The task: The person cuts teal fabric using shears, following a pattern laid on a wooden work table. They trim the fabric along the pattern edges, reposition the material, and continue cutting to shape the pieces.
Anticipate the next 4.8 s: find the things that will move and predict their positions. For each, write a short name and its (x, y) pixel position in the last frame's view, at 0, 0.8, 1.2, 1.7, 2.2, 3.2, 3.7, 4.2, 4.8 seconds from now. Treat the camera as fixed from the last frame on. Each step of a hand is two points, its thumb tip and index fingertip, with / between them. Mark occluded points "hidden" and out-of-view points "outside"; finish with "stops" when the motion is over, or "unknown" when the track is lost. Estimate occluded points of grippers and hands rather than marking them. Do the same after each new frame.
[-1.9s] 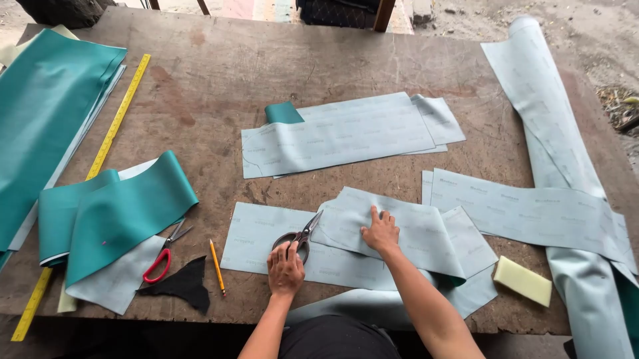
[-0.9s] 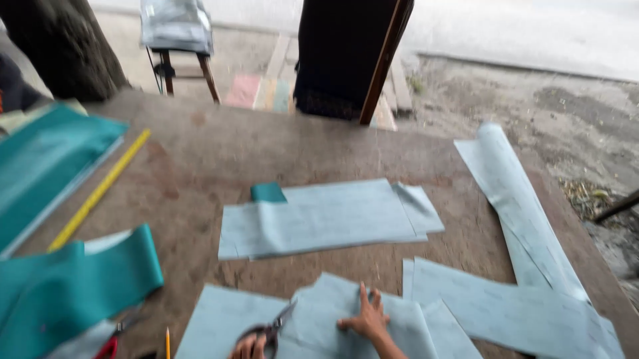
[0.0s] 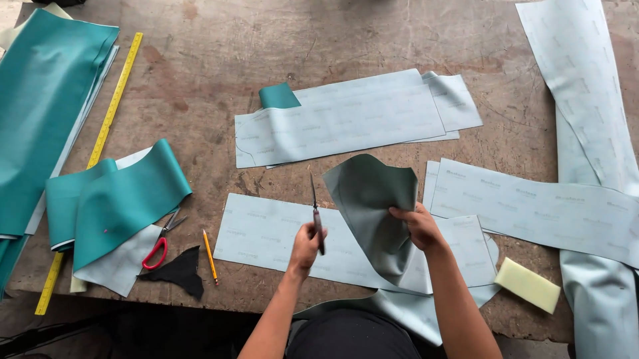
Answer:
large dark-handled shears: (316, 216) (360, 178) (356, 262) (354, 270) (350, 265) (351, 271) (352, 274) (350, 273) (353, 283)
round-ended grey-backed teal fabric panel: (374, 211) (403, 220) (424, 209) (412, 215) (417, 207) (401, 219) (389, 227) (384, 230) (393, 237)
left hand: (328, 228)/(322, 226) (393, 217)/(373, 193) (356, 289)/(352, 272) (353, 290)/(348, 281) (346, 288)/(343, 277) (351, 299)/(351, 283) (351, 305)/(352, 286) (352, 304)/(353, 288) (357, 311)/(350, 305)
right hand: (390, 211)/(388, 209) (401, 236)/(398, 224) (422, 226)/(426, 208) (404, 235)/(415, 219) (409, 224)/(421, 208) (396, 226)/(406, 219) (386, 238)/(398, 234) (384, 245)/(390, 233) (413, 232)/(413, 231)

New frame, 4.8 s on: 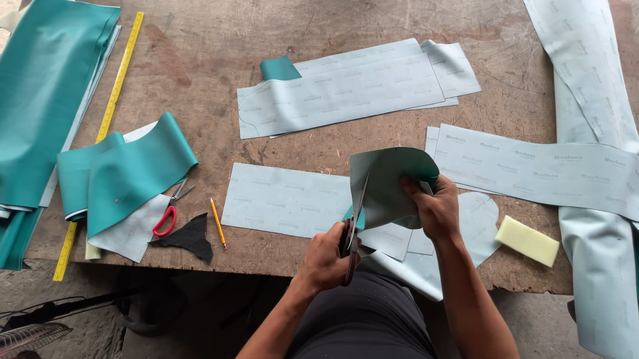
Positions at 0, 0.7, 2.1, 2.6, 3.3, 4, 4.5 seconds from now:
large dark-handled shears: (353, 225) (354, 228) (353, 231) (352, 231) (353, 228) (330, 201) (311, 83)
round-ended grey-backed teal fabric panel: (391, 186) (390, 191) (394, 212) (395, 218) (397, 221) (389, 197) (363, 157)
small triangular fabric scrap: hidden hidden hidden (353, 216) (353, 216) (324, 198) (296, 92)
left hand: (358, 250)/(352, 245) (362, 248)/(353, 245) (362, 254)/(348, 248) (360, 257)/(344, 250) (353, 254)/(341, 250) (369, 224)/(357, 206) (310, 143)/(323, 115)
right hand: (411, 180)/(410, 180) (409, 185)/(409, 179) (401, 198)/(402, 190) (399, 204)/(398, 196) (400, 202)/(397, 197) (412, 182)/(405, 186) (410, 136)/(393, 90)

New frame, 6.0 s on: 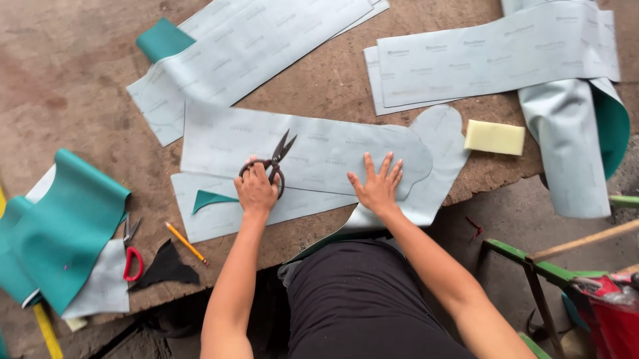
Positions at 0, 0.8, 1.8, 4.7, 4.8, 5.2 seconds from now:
large dark-handled shears: (273, 165) (277, 247) (283, 256) (271, 217) stops
round-ended grey-backed teal fabric panel: (310, 152) (308, 179) (307, 185) (304, 199) stops
round-ended grey-backed teal fabric panel: (424, 194) (424, 194) hidden hidden outside (393, 21)
left hand: (277, 176)/(260, 165) (290, 258)/(282, 259) (295, 267)/(288, 266) (279, 233)/(265, 227) (280, 232)/(266, 225) (284, 230)/(272, 226)
right hand: (349, 175)/(368, 155) (295, 205)/(280, 170) (289, 217)/(281, 183) unknown

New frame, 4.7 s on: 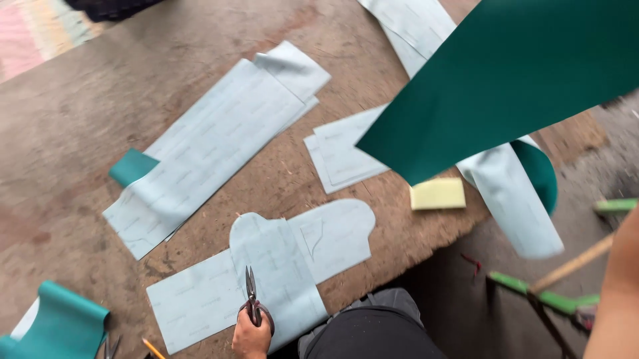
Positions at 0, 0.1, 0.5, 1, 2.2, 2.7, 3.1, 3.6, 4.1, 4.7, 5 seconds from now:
large dark-handled shears: (253, 299) (251, 300) (252, 301) (250, 297) outside (252, 349) (246, 339) (245, 336) (244, 336) (241, 334) (239, 331)
round-ended grey-backed teal fabric panel: (280, 279) (280, 279) (280, 279) (280, 279) (257, 283) (263, 274) stops
round-ended grey-backed teal fabric panel: hidden (478, 48) (311, 119) (318, 163) (321, 184) stops
left hand: (261, 314)/(248, 311) (262, 313)/(248, 309) (264, 311)/(253, 309) (269, 296)/(251, 302) outside outside (259, 353)/(257, 355) (258, 354)/(257, 352) (258, 357)/(255, 353) (257, 352)/(253, 349) (255, 350)/(251, 347)

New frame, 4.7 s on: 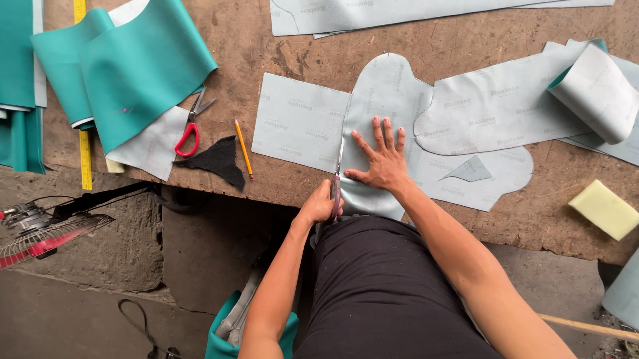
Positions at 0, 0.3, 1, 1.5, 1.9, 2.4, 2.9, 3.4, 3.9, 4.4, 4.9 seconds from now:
large dark-handled shears: (337, 179) (336, 176) (338, 170) (338, 167) (338, 162) (339, 157) (340, 153) (339, 148) (340, 145) (340, 139) (342, 133)
left hand: (345, 205)/(338, 199) (343, 202)/(336, 196) (344, 194)/(340, 187) (341, 192)/(337, 185) (343, 186)/(339, 179) (347, 177)/(339, 174) (349, 174)/(338, 169) (343, 174)/(338, 167) (343, 169)/(338, 162) (344, 163)/(339, 156) (346, 157)/(341, 150)
right hand: (343, 174)/(353, 132) (343, 174)/(353, 132) (343, 175)/(354, 132) (342, 175)/(356, 130) (343, 175)/(357, 130) (343, 176)/(357, 130) (343, 176)/(355, 131) (356, 120)/(361, 96) stops

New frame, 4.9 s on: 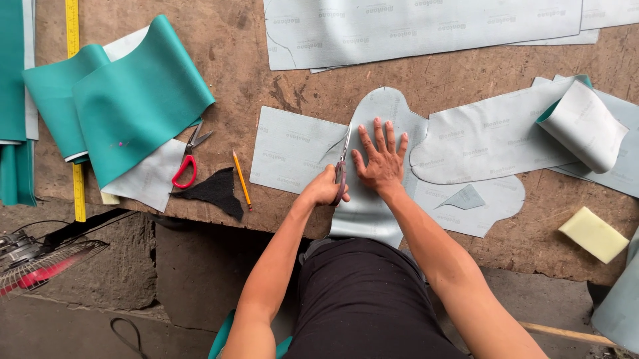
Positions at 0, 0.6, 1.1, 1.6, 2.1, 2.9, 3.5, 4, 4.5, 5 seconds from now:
large dark-handled shears: (341, 166) (343, 162) (342, 157) (313, 176) (316, 200) (358, 220) (357, 230) stops
round-ended grey-backed teal fabric panel: (376, 167) (376, 167) (376, 166) (372, 171) (376, 184) (405, 232) (405, 235) (403, 237) (403, 231) (402, 223)
left hand: (345, 190)/(340, 182) (345, 185)/(340, 176) (345, 180)/(340, 172) (326, 196)/(318, 189) (334, 216)/(323, 206) (363, 251)/(354, 227) (358, 256)/(353, 236) (356, 258)/(351, 239) (356, 264)/(350, 244) (357, 262)/(350, 244)
right hand: (353, 151)/(360, 126) (353, 151)/(360, 126) (353, 151)/(360, 125) (354, 142)/(379, 114) (377, 127)/(384, 123) (399, 192)/(400, 189) (401, 200)/(402, 203) (401, 206)/(406, 215) (406, 203)/(410, 210) (403, 200)/(403, 205)

